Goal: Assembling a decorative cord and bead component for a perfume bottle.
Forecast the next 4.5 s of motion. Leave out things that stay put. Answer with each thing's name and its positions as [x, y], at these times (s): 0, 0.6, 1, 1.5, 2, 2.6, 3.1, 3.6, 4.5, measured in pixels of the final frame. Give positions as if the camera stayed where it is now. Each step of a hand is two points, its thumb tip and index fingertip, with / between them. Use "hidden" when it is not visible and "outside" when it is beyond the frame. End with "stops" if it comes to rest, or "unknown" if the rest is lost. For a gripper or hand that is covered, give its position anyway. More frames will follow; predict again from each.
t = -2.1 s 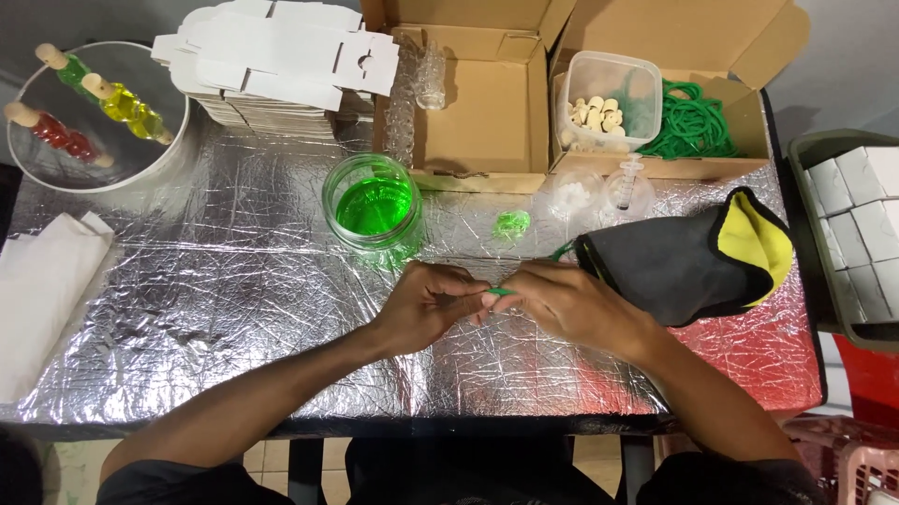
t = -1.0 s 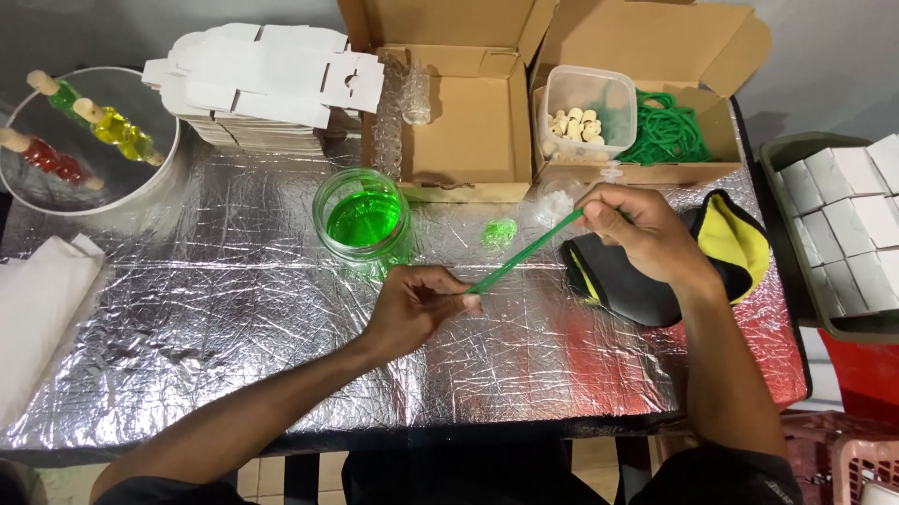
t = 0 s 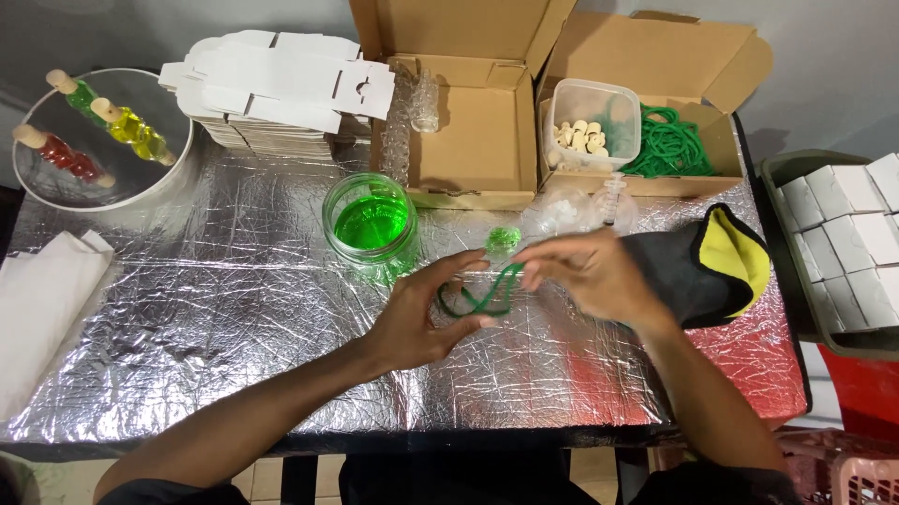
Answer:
green cord: [486, 297] [471, 324] [464, 326] [469, 332] [474, 337] [468, 337] [467, 336] [464, 336] [459, 329]
left hand: [489, 321]/[482, 254] [484, 304]/[490, 298] [472, 300]/[482, 297] [482, 307]/[492, 297] [489, 315]/[495, 307] [485, 316]/[492, 310] [484, 315]/[491, 309] [482, 311]/[489, 303] [474, 292]/[481, 290]
right hand: [534, 272]/[519, 260] [502, 307]/[489, 295] [501, 297]/[490, 283] [501, 296]/[491, 293] [619, 143]/[614, 145] [592, 111]/[576, 116] [584, 122]/[574, 114] [563, 106]/[566, 124] [509, 283]/[495, 270]

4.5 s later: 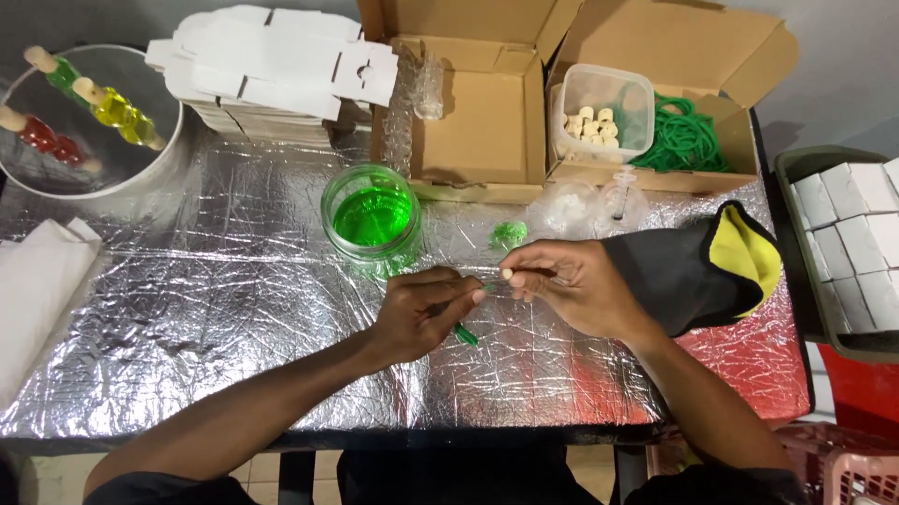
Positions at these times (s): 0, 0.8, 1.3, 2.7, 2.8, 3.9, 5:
green cord: [465, 332] [465, 331] [468, 328] [593, 243] [602, 245] [516, 295] [510, 287]
small wooden bead: [507, 274] [490, 288] [483, 291] [483, 289] [484, 286] [490, 291] [493, 287]
left hand: [481, 294]/[488, 292] [480, 294]/[490, 288] [483, 299]/[479, 264] [482, 301]/[488, 291] [486, 295]/[487, 277] [484, 301]/[478, 266] [473, 299]/[472, 284]
right hand: [518, 284]/[502, 270] [502, 291]/[487, 279] [496, 294]/[481, 285] [710, 197]/[713, 200] [716, 204]/[732, 210] [494, 304]/[484, 288] [494, 298]/[493, 293]

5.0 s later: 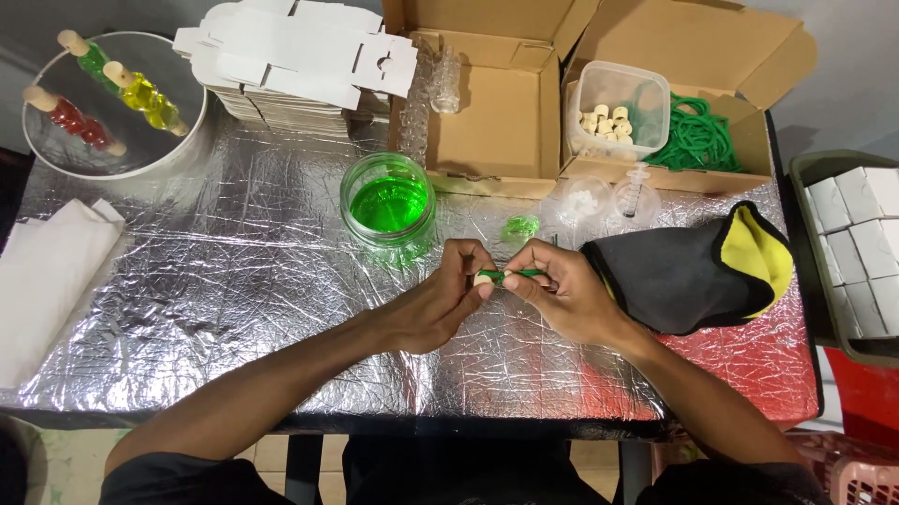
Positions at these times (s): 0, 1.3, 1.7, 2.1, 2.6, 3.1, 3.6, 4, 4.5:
green cord: [523, 275] [528, 295] [548, 300] [529, 326] [549, 253] [534, 278] [527, 301] [529, 315] [553, 297]
wooden bottle cap: [482, 281] [518, 304] [502, 281] [500, 282] [562, 213] [529, 221] [536, 233] [521, 249] [533, 246]
small wooden bead: [506, 275] [518, 293] [508, 272] hidden hidden hidden hidden hidden hidden
small green perfume bottle: [520, 227] [520, 227] [520, 227] [520, 227] [520, 227] [516, 231] [508, 243] [497, 256] [495, 258]
left hand: [486, 285]/[485, 271] [480, 275]/[497, 266] [491, 300]/[509, 264] [492, 282]/[507, 275] [497, 279]/[507, 269] [497, 278]/[505, 269] [497, 284]/[492, 225] [493, 271]/[497, 258] [489, 268]/[500, 258]
right hand: [506, 285]/[506, 281] [514, 278]/[506, 264] [526, 272]/[525, 248] [507, 294]/[489, 261] [564, 224]/[557, 195] [533, 233]/[516, 213] [523, 244]/[516, 220] [526, 259]/[507, 232] [539, 254]/[523, 230]

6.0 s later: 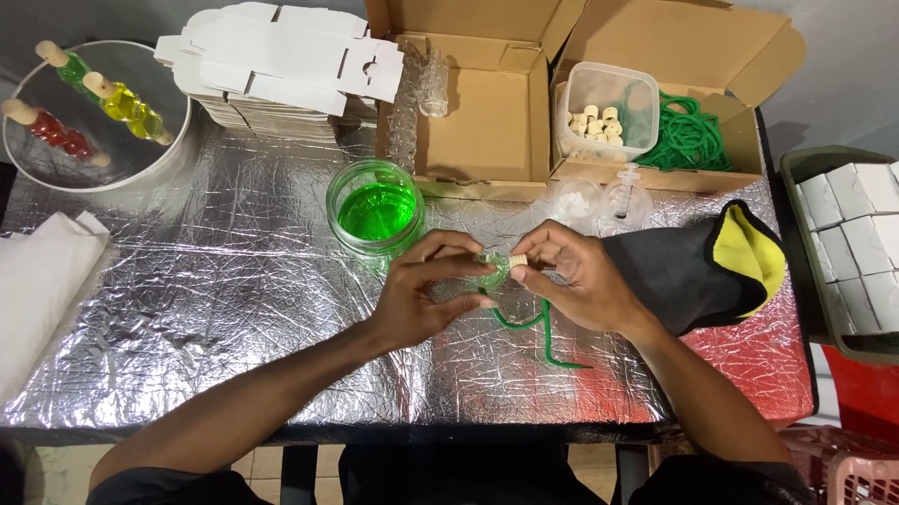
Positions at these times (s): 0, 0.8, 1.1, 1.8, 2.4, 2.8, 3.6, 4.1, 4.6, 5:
green cord: [542, 321] [545, 321] [547, 318] [544, 322] [546, 321] [543, 325] [543, 331] [540, 328] [540, 342] [539, 339]
wooden bottle cap: [517, 261] [521, 263] [522, 261] [518, 270] [524, 266] [519, 272] [517, 279] [519, 276] [515, 292] [511, 281]
small green perfume bottle: [492, 269] [497, 268] [496, 269] [497, 278] [501, 273] [495, 280] [494, 287] [496, 281] [489, 295] [485, 287]
left hand: [491, 297]/[491, 270] [473, 271]/[497, 252] [484, 294]/[478, 237] [484, 286]/[495, 250] [482, 277]/[496, 252] [494, 310]/[483, 246] [476, 279]/[499, 297] [485, 303]/[496, 263] [489, 323]/[497, 292] [490, 310]/[489, 271]
right hand: [518, 275]/[514, 255] [522, 275]/[519, 253] [524, 274]/[518, 255] [520, 285]/[512, 264] [523, 279]/[515, 258] [520, 286]/[513, 267] [518, 291]/[511, 269] [519, 289]/[515, 269] [512, 302]/[516, 289] [513, 288]/[513, 275]

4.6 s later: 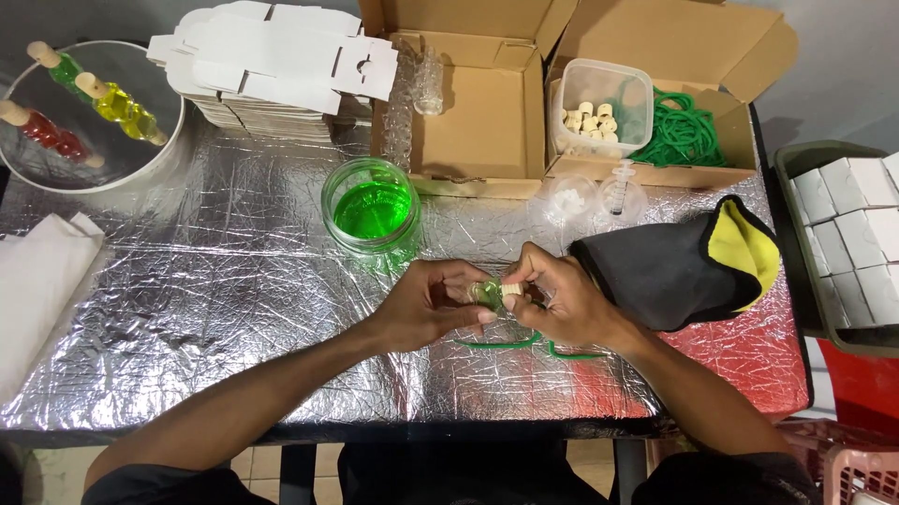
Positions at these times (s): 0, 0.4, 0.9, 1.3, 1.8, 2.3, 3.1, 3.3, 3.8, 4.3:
green cord: [537, 339] [536, 337] [515, 311] [511, 313] [511, 311] [511, 307] [541, 265] [545, 265] [543, 270] [548, 275]
wooden bottle cap: [511, 290] [507, 279] [489, 269] [483, 278] [475, 270] [487, 274] [530, 218] [528, 215] [526, 220] [531, 225]
small wooden bead: hidden hidden [506, 269] [496, 277] [492, 269] [503, 272] [543, 217] [541, 214] [539, 222] [544, 226]
small green perfume bottle: [486, 293] [482, 285] [479, 282] [486, 289] [474, 281] [474, 281] [520, 234] [521, 229] [518, 234] [523, 241]
left hand: [486, 321]/[494, 290] [487, 308]/[486, 269] [490, 300]/[487, 258] [494, 300]/[492, 276] [486, 291]/[482, 270] [484, 293]/[487, 264] [482, 291]/[483, 256] [481, 290]/[484, 255] [498, 306]/[509, 291] [401, 190]/[413, 174]
right hand: [509, 300]/[513, 287] [509, 286]/[510, 273] [507, 283]/[497, 246] [509, 277]/[495, 271] [497, 278]/[491, 258] [493, 286]/[488, 264] [532, 224]/[530, 205] [537, 217]/[529, 201] [542, 227]/[542, 219] [544, 226]/[546, 212]

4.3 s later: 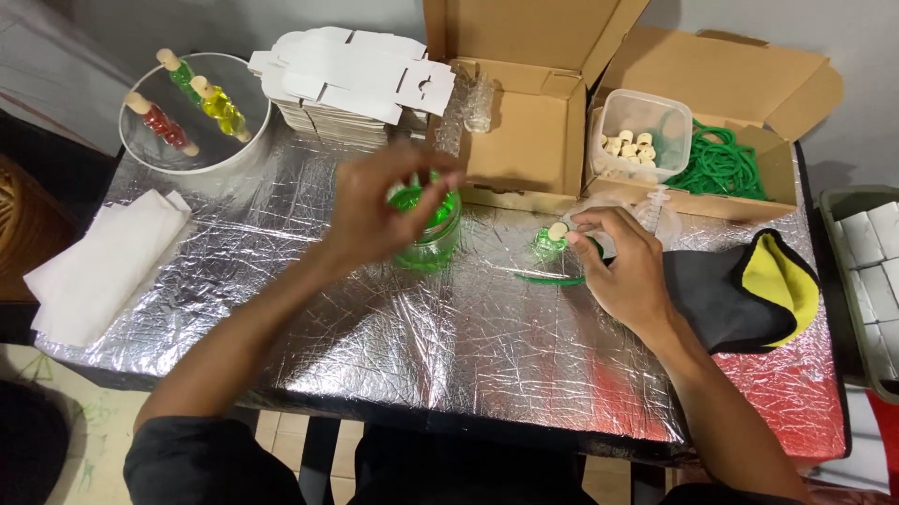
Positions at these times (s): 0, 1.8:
green cord: [570, 279] [589, 279]
flat white box blank: [354, 73] [350, 44]
left hand: [444, 185]/[456, 171] [341, 78]/[317, 40]
right hand: [571, 234]/[574, 221] [605, 225]/[609, 214]

